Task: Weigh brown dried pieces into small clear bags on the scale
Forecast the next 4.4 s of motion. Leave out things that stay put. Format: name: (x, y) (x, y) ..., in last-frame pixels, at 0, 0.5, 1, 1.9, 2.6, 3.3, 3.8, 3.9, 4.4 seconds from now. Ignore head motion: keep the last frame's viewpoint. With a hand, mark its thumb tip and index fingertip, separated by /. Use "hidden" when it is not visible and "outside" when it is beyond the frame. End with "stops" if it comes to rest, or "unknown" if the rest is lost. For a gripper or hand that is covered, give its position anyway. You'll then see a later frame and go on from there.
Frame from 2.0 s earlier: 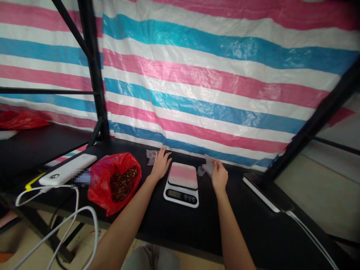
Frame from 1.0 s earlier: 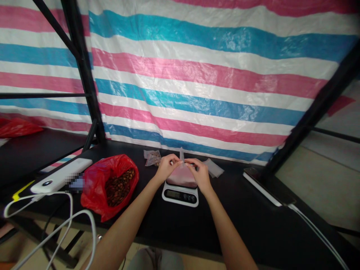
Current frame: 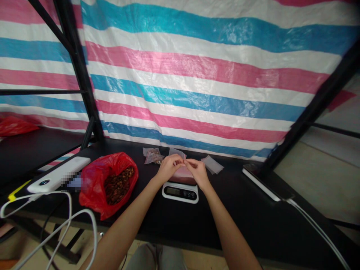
small clear zip bag: (177, 154) (179, 155) (179, 155) (179, 156) (183, 157) (187, 158) (186, 157) (184, 157) (181, 165)
left hand: (185, 165)/(183, 166) (185, 164)/(184, 167) (183, 162)/(184, 164) (183, 164)/(183, 165) (178, 160)/(177, 162) (179, 161)/(179, 162) (179, 163)/(182, 160) (181, 165)/(185, 156) (189, 173)/(186, 155)
right hand: (185, 161)/(182, 162) (186, 163)/(184, 163) (186, 161)/(184, 163) (185, 162)/(182, 163) (191, 162)/(190, 164) (190, 161)/(188, 161) (189, 161)/(186, 160) stops

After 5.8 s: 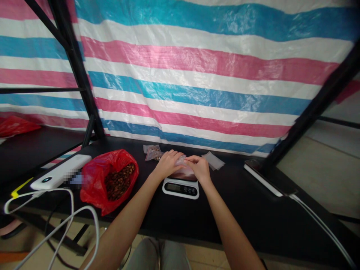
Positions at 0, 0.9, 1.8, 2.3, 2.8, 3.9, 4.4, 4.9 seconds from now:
small clear plastic cup: hidden hidden hidden hidden (203, 160) (123, 183) (128, 189) (121, 183)
red plastic bag of brown dried pieces: (110, 180) (110, 180) (110, 180) (110, 180) (110, 180) (109, 183) (116, 184) (114, 184)
left hand: (186, 167)/(185, 156) (185, 168)/(185, 158) (187, 172)/(184, 160) (186, 175)/(183, 161) (176, 151)/(177, 148) (110, 155)/(112, 156) (117, 160)/(118, 162) unknown
right hand: (185, 160)/(185, 160) (185, 160)/(185, 160) (188, 159)/(189, 162) (192, 156)/(194, 160) (200, 165)/(203, 156) (121, 191)/(121, 180) (127, 193)/(133, 186) (118, 188)/(124, 182)

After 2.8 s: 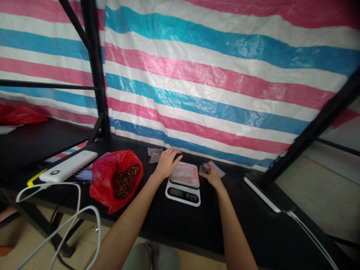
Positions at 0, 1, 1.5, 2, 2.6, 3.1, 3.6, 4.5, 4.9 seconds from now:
small clear zip bag: (184, 172) (184, 172) (184, 172) (184, 172) (184, 172) (184, 172) (189, 173) (185, 160) (187, 161)
small clear plastic cup: (205, 169) (130, 183) (133, 190) (127, 183) (126, 180) (143, 165) (200, 161) (212, 157) (206, 157)
red plastic bag of brown dried pieces: (116, 179) (116, 181) (121, 183) (119, 184) (116, 184) (123, 170) stops
left hand: (182, 157)/(183, 154) (119, 154)/(120, 156) (124, 160)/(124, 162) unknown
right hand: (201, 173)/(205, 165) (128, 191)/(128, 180) (132, 193)/(138, 187) (123, 188)/(129, 183) (120, 185)/(124, 177) (142, 171)/(143, 160) (200, 164)/(200, 157) (214, 159)/(213, 151) (210, 160)/(210, 152)

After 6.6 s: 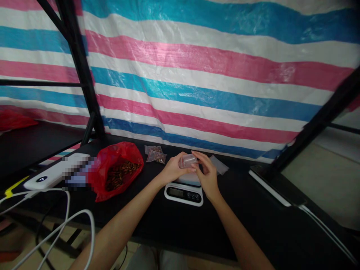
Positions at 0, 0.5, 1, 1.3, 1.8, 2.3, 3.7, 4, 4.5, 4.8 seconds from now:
small clear zip bag: (186, 167) (191, 168) (180, 168) (180, 168) (180, 168) (180, 168) (189, 168) (187, 168) (184, 158) (183, 159)
small clear plastic cup: (189, 160) (204, 152) (200, 153) (153, 171) (122, 175) (123, 176) (200, 153) (202, 154) (197, 154) (194, 155)
left hand: (195, 170)/(191, 160) (198, 169)/(190, 148) (134, 172)/(139, 165) (95, 188)/(85, 175) (107, 184)/(92, 176) (103, 180)/(102, 175) (193, 177)/(196, 160) (189, 179)/(194, 162) (190, 163)/(192, 156) (189, 161)/(192, 157)
right hand: (193, 164)/(192, 154) (208, 156)/(215, 147) (205, 157)/(207, 147) (157, 175)/(153, 165) (131, 176)/(121, 168) (127, 180)/(120, 171) (202, 157)/(203, 148) (203, 156)/(203, 148) (201, 158)/(203, 153) (199, 159)/(198, 153)

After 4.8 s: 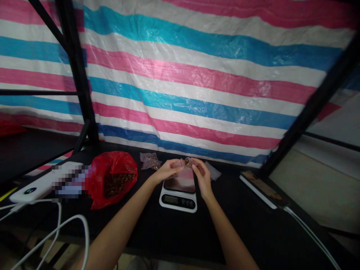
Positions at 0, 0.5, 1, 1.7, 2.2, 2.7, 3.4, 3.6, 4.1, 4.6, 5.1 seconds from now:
small clear zip bag: (178, 166) (178, 167) (178, 169) (182, 169) (185, 176) (182, 177) stops
small clear plastic cup: (188, 162) (189, 163) (187, 164) (197, 160) (196, 160) (202, 159) (205, 162) (204, 160) (127, 181) (121, 181) (120, 182)
left hand: (184, 168)/(186, 164) (184, 168)/(188, 165) (184, 168)/(187, 167) (188, 174)/(188, 162) (188, 171)/(187, 157) (170, 156)/(173, 155) (173, 159)/(176, 159) (171, 162)/(175, 161) (83, 216)/(81, 207) (108, 185)/(100, 180) (103, 188)/(100, 180)
right hand: (193, 166)/(192, 160) (192, 166)/(193, 156) (192, 167)/(192, 160) (201, 163)/(203, 156) (201, 163)/(203, 157) (205, 162)/(208, 162) (208, 163)/(212, 156) (208, 162)/(210, 155) (134, 186)/(129, 174) (128, 181)/(120, 175) (123, 186)/(117, 175)

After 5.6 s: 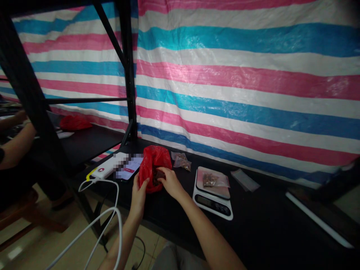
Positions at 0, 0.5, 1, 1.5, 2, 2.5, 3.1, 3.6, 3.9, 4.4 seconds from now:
small clear zip bag: (215, 181) (215, 181) (217, 180) (219, 180) (221, 183) (217, 175) (213, 172) (213, 173) (213, 172) (216, 178)
small clear plastic cup: (159, 175) (174, 164) (234, 165) (232, 167) (234, 166) (239, 163) (229, 165) (229, 166) (234, 165) (240, 166)
left hand: (147, 177)/(144, 171) (151, 184)/(138, 171) (219, 189)/(220, 171) (228, 188)/(226, 174) (230, 194)/(228, 179) (225, 174)/(224, 168) (222, 170)/(220, 166) (223, 172)/(221, 168) (222, 172)/(220, 167) (223, 183)/(221, 172)
right hand: (159, 179)/(156, 168) (173, 170)/(174, 159) (240, 170)/(239, 162) (236, 170)/(235, 163) (236, 170)/(238, 165) (244, 168)/(245, 162) (234, 169)/(239, 165) (235, 170)/(236, 163) (240, 168)/(243, 160) (246, 170)/(246, 167)

